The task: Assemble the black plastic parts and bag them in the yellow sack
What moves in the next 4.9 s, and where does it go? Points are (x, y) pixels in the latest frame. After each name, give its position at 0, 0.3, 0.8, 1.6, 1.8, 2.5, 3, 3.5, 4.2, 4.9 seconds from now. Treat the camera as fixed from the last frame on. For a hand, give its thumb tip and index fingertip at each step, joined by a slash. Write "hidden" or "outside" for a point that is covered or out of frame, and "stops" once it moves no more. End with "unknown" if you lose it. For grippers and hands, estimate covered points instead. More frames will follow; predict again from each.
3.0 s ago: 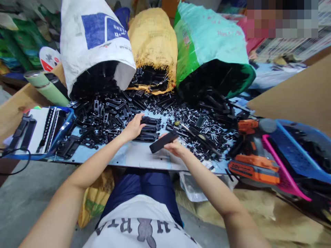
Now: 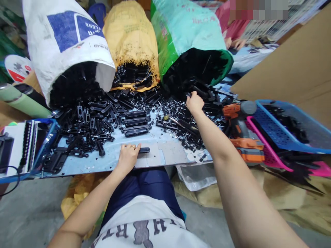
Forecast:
long black plastic housing: (139, 150) (134, 153) (132, 156) (147, 152) (147, 152) (141, 152) (140, 152) (141, 152) (159, 202) (128, 142)
black plastic bracket arm: (195, 94) (194, 90) (153, 159) (159, 157) (161, 157) (161, 157) (156, 157) (158, 158) (175, 211) hidden
left hand: (136, 152)/(141, 145) (135, 154)/(138, 147) (148, 163)/(146, 152) (166, 132)/(167, 133) (167, 132)/(167, 132) (124, 150)/(128, 153) (126, 154)/(131, 151) (131, 156)/(134, 150) (152, 176)/(154, 169) (107, 140)/(110, 135)
right hand: (188, 98)/(190, 96) (186, 96)/(187, 94) (151, 165)/(154, 161) (160, 158)/(162, 154) (175, 141)/(175, 139) (156, 150)/(155, 149) (152, 153)/(151, 150) (156, 162)/(152, 152) (156, 178)/(143, 180) (158, 121)/(156, 115)

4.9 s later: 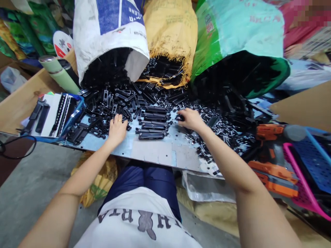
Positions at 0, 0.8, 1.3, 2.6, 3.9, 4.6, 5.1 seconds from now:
long black plastic housing: (182, 118) (163, 149) (165, 146) (174, 160) (172, 144) (169, 154) (211, 152)
flat black plastic link: hidden hidden (154, 140) (156, 164) (155, 150) (152, 156) hidden
left hand: (126, 127)/(129, 123) (148, 138)/(150, 135) (154, 142)/(157, 135) (148, 157)/(145, 157) (149, 154)/(151, 152) (147, 155)/(149, 153) (122, 132)/(114, 134)
right hand: (180, 121)/(179, 114) (164, 152)/(162, 142) (160, 144)/(157, 133) (169, 168)/(171, 158) (160, 152)/(164, 144) (159, 156)/(164, 149) unknown

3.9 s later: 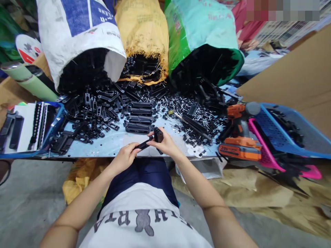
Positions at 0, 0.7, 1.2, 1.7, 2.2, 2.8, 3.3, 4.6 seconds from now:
long black plastic housing: (158, 135) (156, 144) (189, 136) (231, 125) (154, 139) (145, 147) (146, 138) (142, 141)
flat black plastic link: hidden hidden hidden (101, 127) (134, 143) (123, 134) (137, 134) hidden
left hand: (138, 149)/(141, 146) (137, 149)/(139, 148) (110, 133)/(103, 136) (101, 132)/(100, 132) (128, 144)/(130, 144) (122, 130)/(128, 131) (137, 138)/(139, 129) (139, 142)/(145, 139)

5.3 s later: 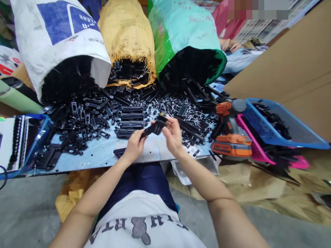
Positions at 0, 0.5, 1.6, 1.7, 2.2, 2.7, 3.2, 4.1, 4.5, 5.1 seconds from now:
long black plastic housing: (123, 152) (128, 151) hidden hidden (133, 151) (130, 151) (134, 150) (156, 192) (129, 146) (130, 152)
black plastic bracket arm: (155, 127) (151, 156) (156, 149) (156, 149) (156, 149) (156, 149) (154, 148) (169, 199) hidden hidden
left hand: (147, 138)/(149, 132) (137, 151)/(140, 146) (169, 128)/(170, 130) (169, 127)/(170, 129) (119, 148)/(118, 145) (118, 154)/(120, 150) (125, 158)/(127, 151) (148, 181)/(149, 171) (140, 147)/(135, 134) (145, 123)/(136, 115)
right hand: (161, 130)/(157, 121) (152, 159)/(154, 154) (179, 139)/(179, 136) (181, 141)/(182, 139) (163, 128)/(163, 129) (143, 143)/(142, 144) (143, 151)/(140, 149) (155, 170)/(141, 157) (227, 122)/(244, 118) (211, 118)/(218, 116)

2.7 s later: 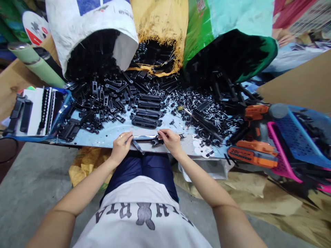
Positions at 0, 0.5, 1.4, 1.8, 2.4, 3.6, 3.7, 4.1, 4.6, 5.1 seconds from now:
orange and grey cordless drill: (259, 134) (259, 134) (259, 134) (259, 134) (269, 130) (163, 88) (158, 86) (155, 95) (148, 105) (143, 118)
long black plastic housing: (144, 138) (147, 138) (167, 181) (142, 133) (139, 139) stops
black plastic bracket arm: (167, 140) (166, 140) (178, 189) hidden hidden hidden hidden hidden hidden hidden
left hand: (133, 139)/(135, 136) (138, 143)/(141, 138) (161, 169)/(163, 160) (155, 136)/(151, 122) (163, 113)/(154, 103) (169, 117)/(160, 105) (169, 117)/(160, 106) (162, 136)/(152, 119) (162, 136)/(154, 120) (161, 135)/(154, 121)
right hand: (159, 132)/(157, 133) (158, 141)/(155, 138) (174, 160)/(159, 145) (260, 126)/(283, 125) (242, 119)/(252, 117) unknown

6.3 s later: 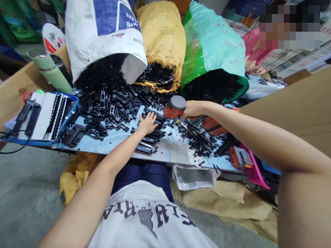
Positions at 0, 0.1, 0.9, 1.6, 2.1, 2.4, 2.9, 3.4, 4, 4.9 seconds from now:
orange and grey cordless drill: (188, 117) (191, 116) (189, 127) (187, 135) (220, 143) (240, 147) (238, 148) (237, 148) (237, 148) hidden
bunch of black plastic assemblies: (149, 132) (149, 132) (149, 132) (149, 132) (149, 132) (149, 132) (149, 132) (148, 130) (145, 142) (62, 179)
left hand: (157, 124)/(157, 116) (157, 124)/(156, 116) (158, 149)/(156, 135) (152, 152)/(153, 137) (152, 152)/(152, 136) (153, 152)/(152, 136) (145, 148)/(143, 140) (144, 154)/(142, 152) (145, 145)/(145, 145) (56, 172)/(64, 177)

